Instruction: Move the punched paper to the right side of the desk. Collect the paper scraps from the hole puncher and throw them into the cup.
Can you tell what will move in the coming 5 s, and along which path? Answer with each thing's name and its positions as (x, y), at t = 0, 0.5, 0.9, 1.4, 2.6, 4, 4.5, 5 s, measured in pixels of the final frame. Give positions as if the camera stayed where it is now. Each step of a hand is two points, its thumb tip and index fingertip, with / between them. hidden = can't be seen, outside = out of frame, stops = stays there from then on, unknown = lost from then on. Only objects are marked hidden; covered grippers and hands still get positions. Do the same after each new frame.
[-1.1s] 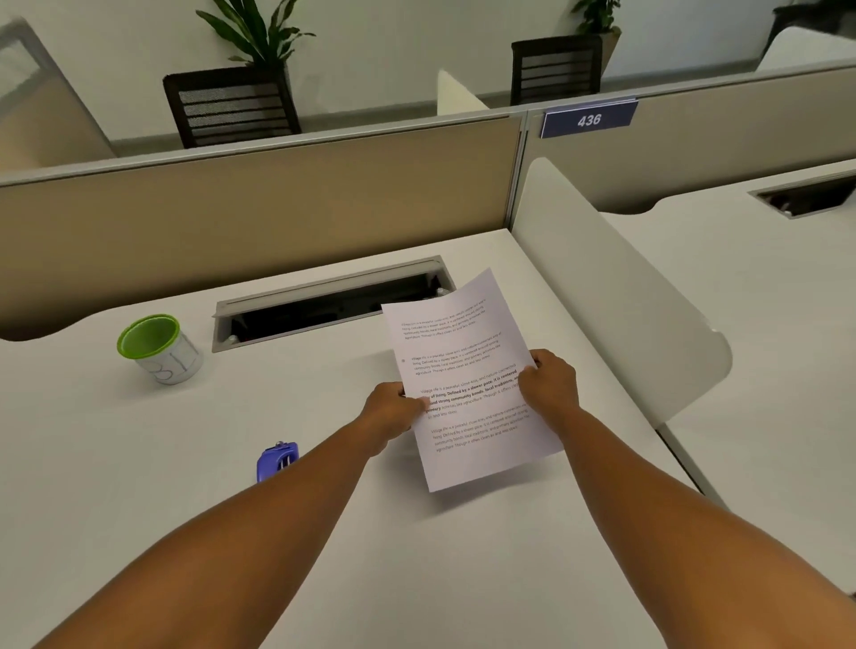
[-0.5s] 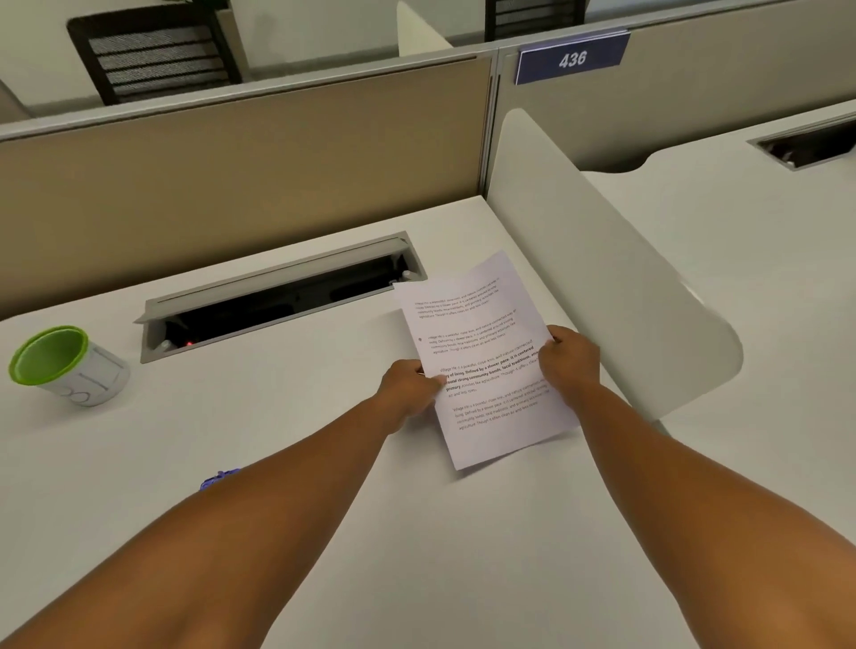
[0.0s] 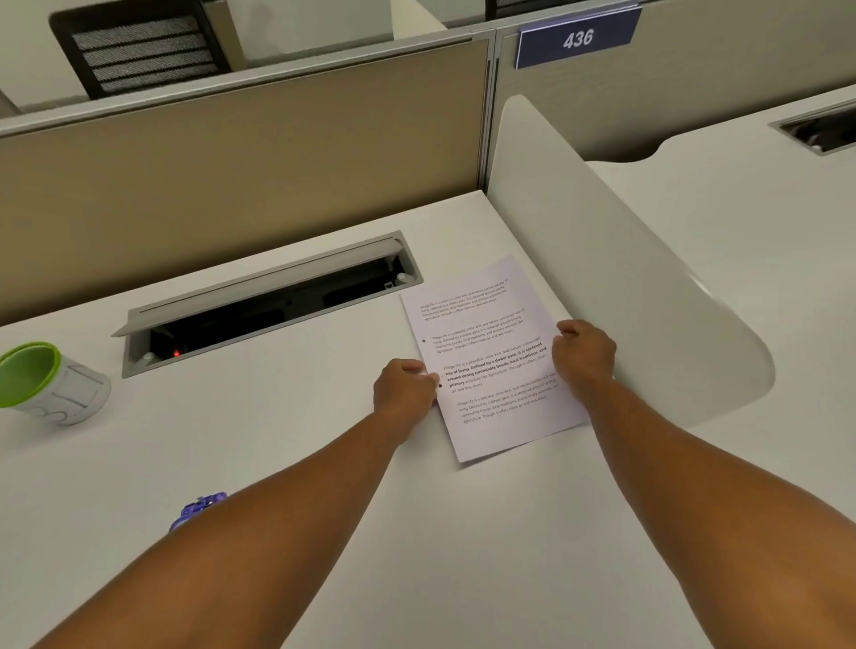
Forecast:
blue hole puncher: (197, 511) (197, 511) (197, 511) (197, 511) (197, 511) (210, 535) (96, 551) (33, 587)
left hand: (435, 378)/(423, 368) (433, 375)/(422, 366) (412, 382)/(408, 369) (370, 385)/(356, 364) (177, 547)/(146, 497) (169, 545)/(188, 565) (27, 576)/(55, 579) outside
right hand: (567, 341)/(558, 326) (552, 341)/(554, 324) (546, 346)/(555, 329) (469, 359)/(485, 334) (265, 521)/(289, 469) (258, 573)/(276, 519) stops

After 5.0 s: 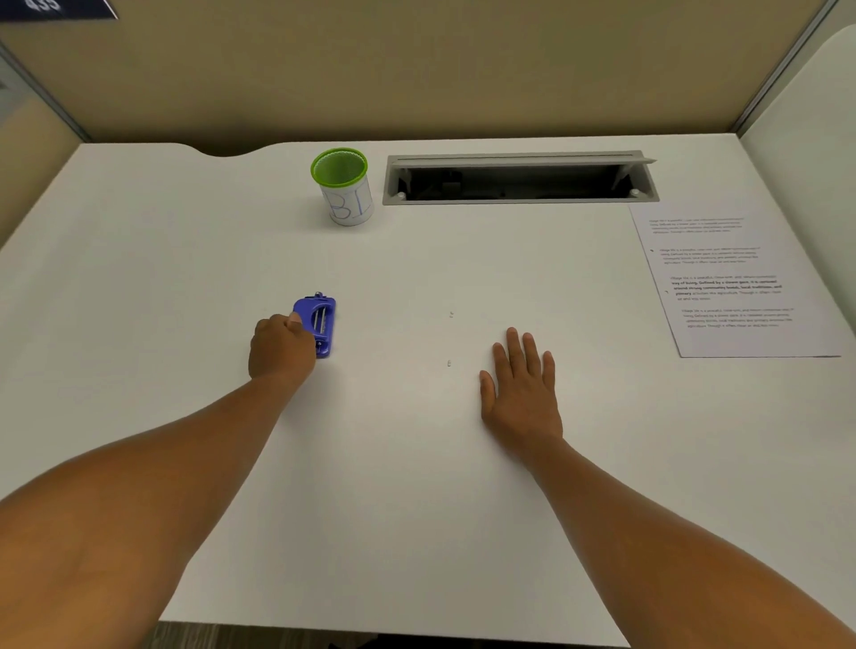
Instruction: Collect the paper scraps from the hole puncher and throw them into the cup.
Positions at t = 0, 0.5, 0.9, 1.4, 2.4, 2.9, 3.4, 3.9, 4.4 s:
left hand: (288, 315)/(291, 332) (324, 314)/(301, 308) (453, 370)/(449, 357) (453, 356)/(444, 356) (435, 354)/(443, 360) (438, 342)/(443, 351) (388, 254)/(390, 263) (335, 158)/(337, 168) (327, 152)/(325, 160)
right hand: (489, 374)/(501, 343) (486, 362)/(497, 344) (483, 348)/(486, 338) (481, 347)/(482, 336) (460, 311)/(455, 314) (473, 313)/(464, 308) (437, 256)/(430, 250) (369, 167)/(366, 173) (349, 150)/(349, 163)

